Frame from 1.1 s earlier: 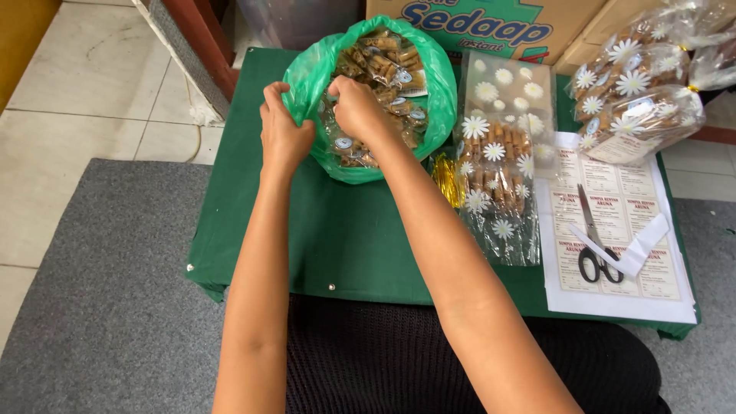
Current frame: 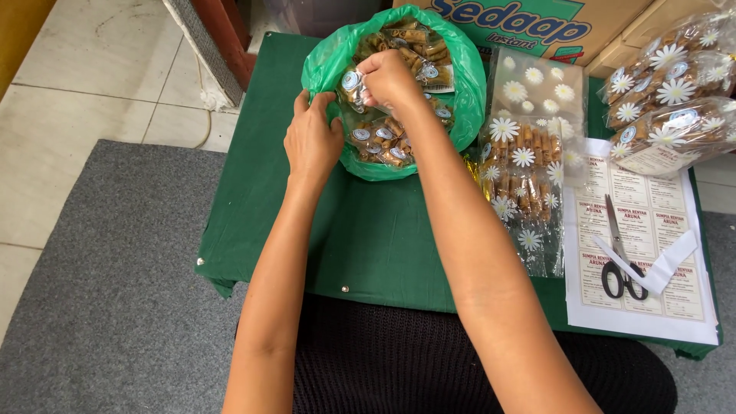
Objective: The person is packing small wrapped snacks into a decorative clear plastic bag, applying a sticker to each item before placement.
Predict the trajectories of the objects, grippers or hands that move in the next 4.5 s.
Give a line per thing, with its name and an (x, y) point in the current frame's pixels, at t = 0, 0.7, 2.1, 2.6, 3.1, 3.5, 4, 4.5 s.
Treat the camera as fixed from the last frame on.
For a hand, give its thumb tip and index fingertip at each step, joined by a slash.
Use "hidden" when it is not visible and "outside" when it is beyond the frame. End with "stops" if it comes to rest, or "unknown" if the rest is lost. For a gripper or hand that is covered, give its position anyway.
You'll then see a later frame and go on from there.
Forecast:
small wrapped snack packet with round sticker: (355, 89) (386, 95) hidden (390, 78) (449, 207) (490, 264) (499, 281) (558, 322)
left hand: (332, 123)/(330, 97) (335, 124)/(350, 105) (323, 125)/(326, 91) (348, 118)/(350, 90) (443, 216)/(440, 192) (485, 271)/(482, 244) (493, 281)/(485, 251) (522, 295)/(519, 278)
right hand: (374, 80)/(357, 70) (397, 89)/(390, 77) (365, 108)/(357, 110) (410, 84)/(411, 92) (499, 240)/(502, 231) (522, 266)/(519, 260) (569, 311)/(577, 301) (578, 346)/(589, 355)

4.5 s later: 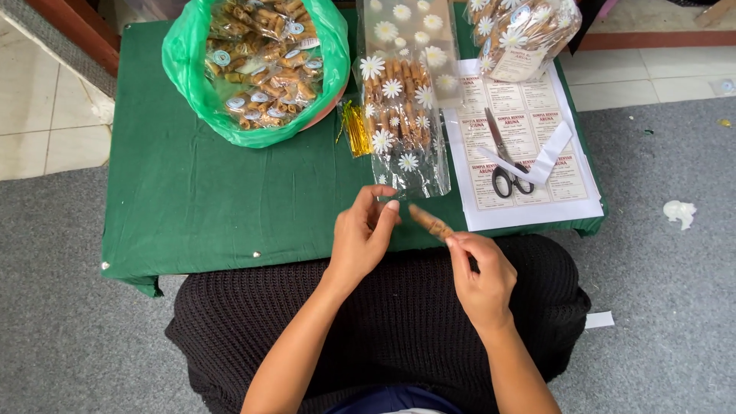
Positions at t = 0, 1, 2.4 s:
left hand: (395, 207)/(394, 194) (431, 210)/(430, 181) (428, 210)/(428, 184)
right hand: (451, 238)/(457, 241) (407, 219)/(430, 188) (391, 193)/(423, 153)

